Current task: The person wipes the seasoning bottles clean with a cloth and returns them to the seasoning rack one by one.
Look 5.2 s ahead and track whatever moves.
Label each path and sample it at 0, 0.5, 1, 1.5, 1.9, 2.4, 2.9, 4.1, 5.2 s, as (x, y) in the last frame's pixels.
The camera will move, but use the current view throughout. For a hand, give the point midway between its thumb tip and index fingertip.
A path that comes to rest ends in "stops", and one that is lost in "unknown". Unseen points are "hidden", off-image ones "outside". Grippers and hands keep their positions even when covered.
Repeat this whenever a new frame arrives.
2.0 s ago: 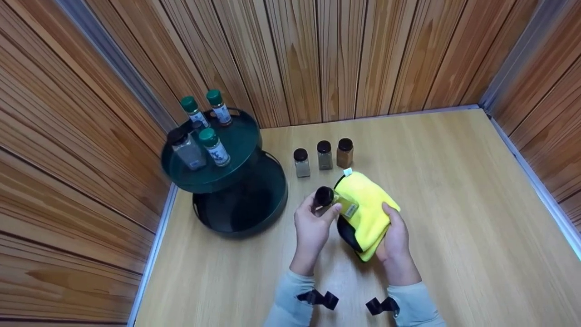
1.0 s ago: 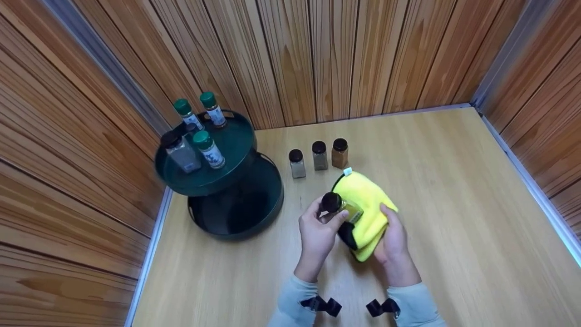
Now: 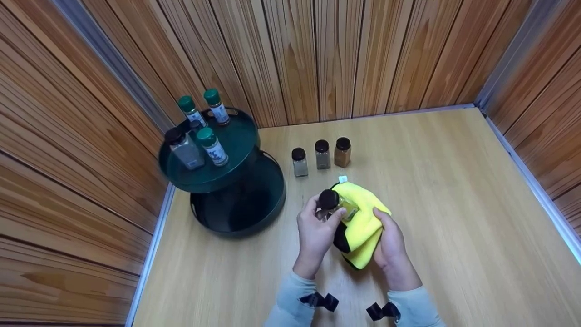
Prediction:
yellow cloth with black trim: (362, 223) (368, 210) (370, 210) (374, 211) (374, 211) (377, 212) stops
black-capped jar of yellow seasoning: (340, 206) (324, 199) (298, 197) (270, 194) (255, 196) (235, 198) (226, 197) stops
left hand: (343, 204) (329, 197) (303, 192) (276, 191) (260, 191) (238, 195) (230, 194) (230, 186) (233, 191)
right hand: (374, 206) (384, 202) (383, 205) (388, 206) (389, 206) (391, 206) stops

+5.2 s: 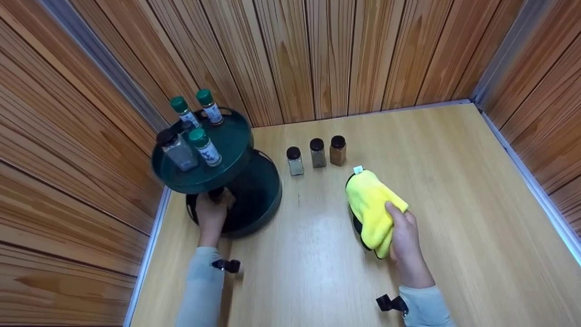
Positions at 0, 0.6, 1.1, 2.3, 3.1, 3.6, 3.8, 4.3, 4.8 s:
black-capped jar of whitish seasoning: (295, 162) (295, 162) (295, 162) (295, 162) (295, 161) (295, 161) (296, 162) (302, 168) (313, 194)
left hand: (228, 191) (221, 188) (232, 184) (292, 162) (296, 156) (299, 158) (300, 159) (308, 165) (319, 191)

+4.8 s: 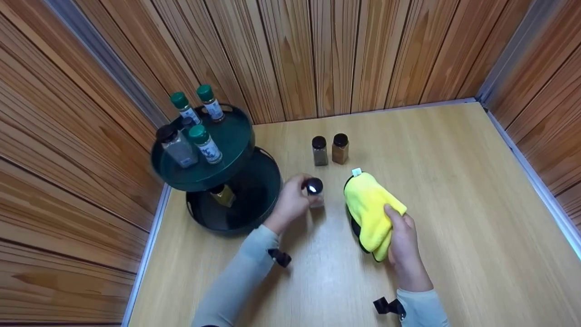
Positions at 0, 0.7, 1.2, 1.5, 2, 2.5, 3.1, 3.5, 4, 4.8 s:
yellow cloth with black trim: (372, 212) (369, 211) (353, 208) (332, 205) (327, 206) (329, 212) (322, 200) (326, 213) (323, 200) (322, 205)
black-capped jar of whitish seasoning: (315, 193) (327, 217) (326, 217) (322, 217) hidden hidden hidden hidden hidden hidden
left hand: (321, 190) (333, 214) (334, 215) (334, 215) (326, 213) (333, 214) (329, 211) (329, 216) (331, 209) (332, 213)
right hand: (387, 205) (383, 205) (362, 203) (335, 205) (321, 224) (340, 218) (325, 211) (337, 223) (325, 212) (329, 208)

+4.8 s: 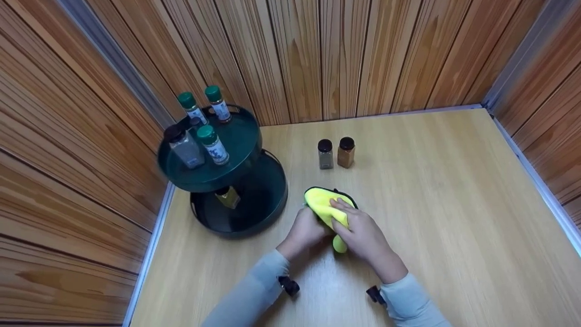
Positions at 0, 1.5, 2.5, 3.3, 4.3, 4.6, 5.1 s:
yellow cloth with black trim: (329, 209) (330, 213) (348, 221) (347, 225) (354, 219) (348, 226) (356, 220)
right hand: (336, 212) (335, 206) (357, 210) (356, 211) (363, 208) (358, 214) (367, 209)

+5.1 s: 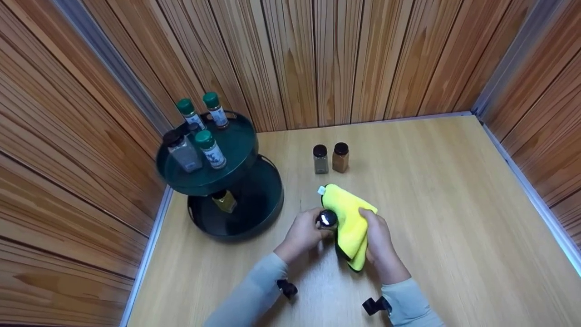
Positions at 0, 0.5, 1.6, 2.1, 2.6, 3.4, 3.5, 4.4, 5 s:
yellow cloth with black trim: (350, 223) (357, 218) (339, 216) (339, 230) (341, 219) (341, 220) (340, 225) (339, 229) (345, 224)
right hand: (360, 212) (370, 209) (349, 214) (346, 218) (350, 212) (349, 211) (348, 215) (348, 218) (353, 212)

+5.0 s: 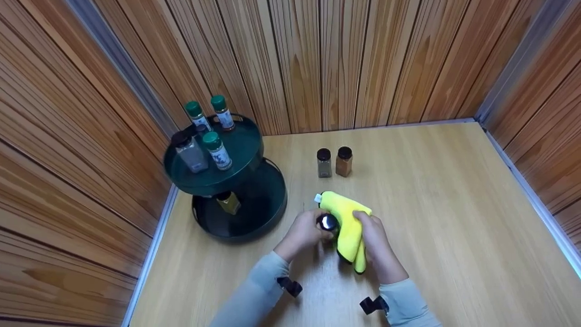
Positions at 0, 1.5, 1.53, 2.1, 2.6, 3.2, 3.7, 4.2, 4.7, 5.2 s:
yellow cloth with black trim: (348, 227) (354, 222) (353, 222) (346, 232) (344, 219) (346, 219) (348, 222) (345, 233) (356, 230) (361, 227)
right hand: (356, 215) (364, 214) (364, 213) (353, 220) (351, 212) (355, 211) (355, 213) (353, 223) (367, 217) (375, 214)

